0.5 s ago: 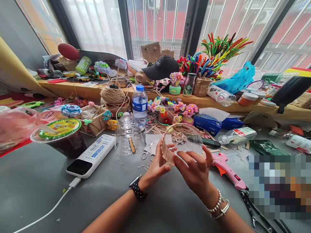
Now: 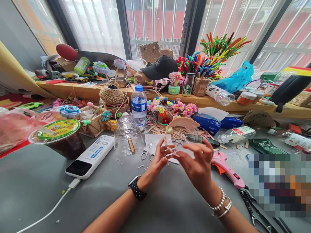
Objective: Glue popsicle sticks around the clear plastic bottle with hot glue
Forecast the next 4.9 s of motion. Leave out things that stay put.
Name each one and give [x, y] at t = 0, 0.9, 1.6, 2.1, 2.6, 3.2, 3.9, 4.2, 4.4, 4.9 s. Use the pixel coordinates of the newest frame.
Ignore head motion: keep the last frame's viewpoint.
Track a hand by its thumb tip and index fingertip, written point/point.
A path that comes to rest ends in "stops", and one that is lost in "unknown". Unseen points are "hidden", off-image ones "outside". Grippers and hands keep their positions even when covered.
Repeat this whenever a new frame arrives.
clear plastic bottle section partly covered with popsicle sticks: [182, 137] [177, 143] [177, 143] [176, 143] [175, 143] [175, 143] [173, 145] [174, 142] stops
left hand: [165, 157]/[167, 138] [173, 157]/[162, 134] [176, 160]/[161, 135] [173, 156]/[163, 135] [173, 156]/[163, 135] [174, 156]/[162, 135] [169, 154]/[161, 135] [171, 156]/[166, 138] [169, 155]/[166, 138] [173, 156]/[176, 161]
right hand: [178, 154]/[177, 154] [183, 146]/[181, 148] [183, 145]/[182, 148] [182, 146]/[179, 146] [181, 147]/[178, 143] [183, 146]/[179, 140] [171, 157]/[173, 159] [176, 152]/[174, 152] [180, 148]/[178, 146] [184, 149]/[181, 152]

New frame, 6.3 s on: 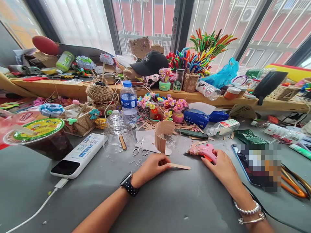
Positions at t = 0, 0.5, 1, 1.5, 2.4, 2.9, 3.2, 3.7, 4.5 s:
pink hot glue gun: [205, 151] [205, 150] [207, 146] [206, 148] [200, 150] stops

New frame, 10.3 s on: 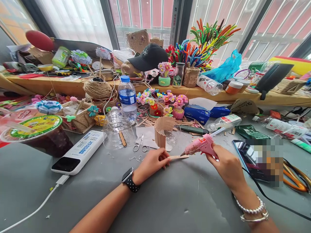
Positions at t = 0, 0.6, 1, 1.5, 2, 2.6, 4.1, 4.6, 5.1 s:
pink hot glue gun: [203, 144] [206, 144] [206, 144] [208, 144] [207, 144] [212, 142] [214, 142] [212, 143] [207, 144]
right hand: [206, 152]/[207, 147] [210, 151]/[210, 143] [211, 150]/[211, 146] [213, 151]/[211, 144] [213, 151]/[211, 144] [212, 150]/[218, 143] [212, 150]/[220, 148] [212, 150]/[219, 147] [211, 151]/[214, 148]

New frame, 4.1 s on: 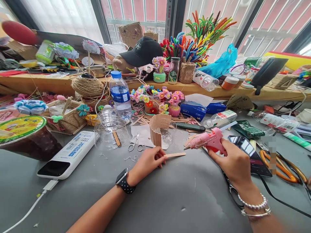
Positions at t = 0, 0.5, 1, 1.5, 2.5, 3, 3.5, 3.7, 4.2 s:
pink hot glue gun: [210, 139] [208, 140] [204, 141] stops
right hand: [209, 147]/[216, 144] [208, 147]/[215, 144] [207, 148]/[210, 145] [209, 148]/[210, 143] [211, 148]/[209, 141] [210, 148]/[209, 142] [211, 148]/[210, 141] stops

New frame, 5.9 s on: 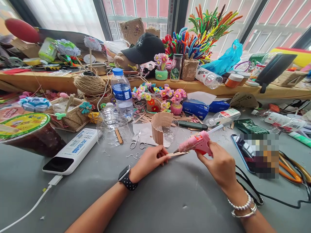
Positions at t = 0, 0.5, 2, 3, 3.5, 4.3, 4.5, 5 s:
pink hot glue gun: [199, 142] [195, 143] [196, 144] [196, 145] [198, 144] [209, 139] stops
right hand: [199, 149]/[204, 143] [197, 150]/[199, 143] [202, 149]/[202, 144] [202, 151]/[202, 142] [204, 149]/[204, 140] [214, 145]/[216, 139] stops

